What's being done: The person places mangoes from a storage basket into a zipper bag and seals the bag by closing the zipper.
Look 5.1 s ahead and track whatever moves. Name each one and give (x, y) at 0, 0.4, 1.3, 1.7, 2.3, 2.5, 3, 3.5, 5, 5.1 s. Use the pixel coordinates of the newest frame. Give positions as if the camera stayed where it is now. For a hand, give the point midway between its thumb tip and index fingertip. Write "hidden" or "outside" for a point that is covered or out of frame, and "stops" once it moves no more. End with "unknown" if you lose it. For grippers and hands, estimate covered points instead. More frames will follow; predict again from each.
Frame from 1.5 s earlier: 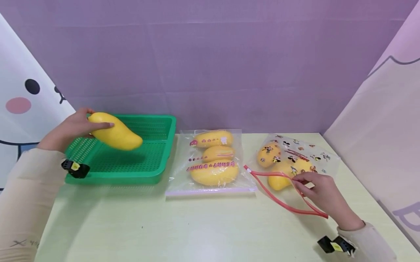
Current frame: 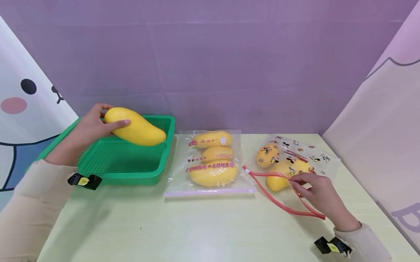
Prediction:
large yellow mango: hidden (141, 129) (159, 136) (167, 141) (176, 149) (182, 155) (191, 159) (201, 165) (245, 183) (248, 183)

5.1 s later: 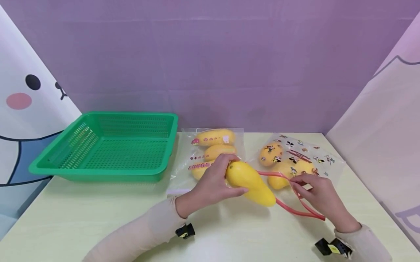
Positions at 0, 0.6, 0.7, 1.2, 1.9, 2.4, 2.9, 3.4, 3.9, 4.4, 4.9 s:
large yellow mango: (251, 183) (266, 185) (269, 186) (274, 187) (277, 188) (280, 190) (282, 191) (282, 191) (284, 190) stops
left hand: (242, 176) (259, 183) (262, 183) (269, 186) (278, 190) (280, 193) (280, 195) (281, 196) (283, 196) stops

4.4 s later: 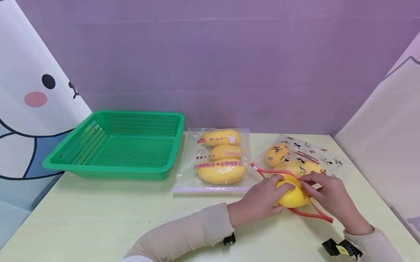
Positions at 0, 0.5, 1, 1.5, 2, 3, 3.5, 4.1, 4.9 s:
large yellow mango: (291, 191) (293, 192) (294, 191) (295, 190) (297, 189) (299, 186) (302, 186) (306, 185) (312, 183)
large yellow mango: (299, 171) (299, 171) (299, 171) (299, 171) (299, 171) (301, 168) (303, 167) (305, 164) (306, 159)
left hand: (289, 198) (291, 200) (292, 199) (295, 197) (297, 197) (297, 193) (297, 191) (300, 192) (298, 183)

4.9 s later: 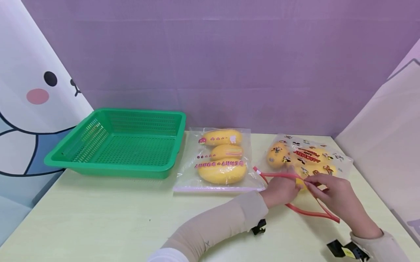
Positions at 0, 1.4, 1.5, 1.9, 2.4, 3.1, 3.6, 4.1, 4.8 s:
large yellow mango: (312, 183) (320, 190) stops
cartoon-print bag with red zipper: (306, 172) (306, 173) (306, 173) (306, 173) (308, 175) (310, 176) (311, 176) (311, 177) (314, 179)
left hand: (298, 183) (279, 202) (278, 197) (267, 175) (263, 177) (269, 181) (272, 182) (276, 193) (283, 202)
right hand: (306, 186) (308, 188) (307, 188) (308, 188) (316, 190) (323, 193) (327, 193) (333, 193) (338, 199)

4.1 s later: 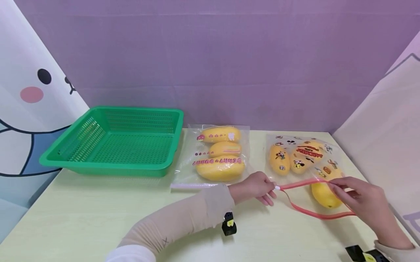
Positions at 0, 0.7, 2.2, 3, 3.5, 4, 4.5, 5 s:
left hand: (274, 190) (281, 199) (280, 201) (280, 205) stops
right hand: (330, 189) (335, 195) (282, 197) (285, 197) (289, 199) (301, 197) (312, 197) (323, 198)

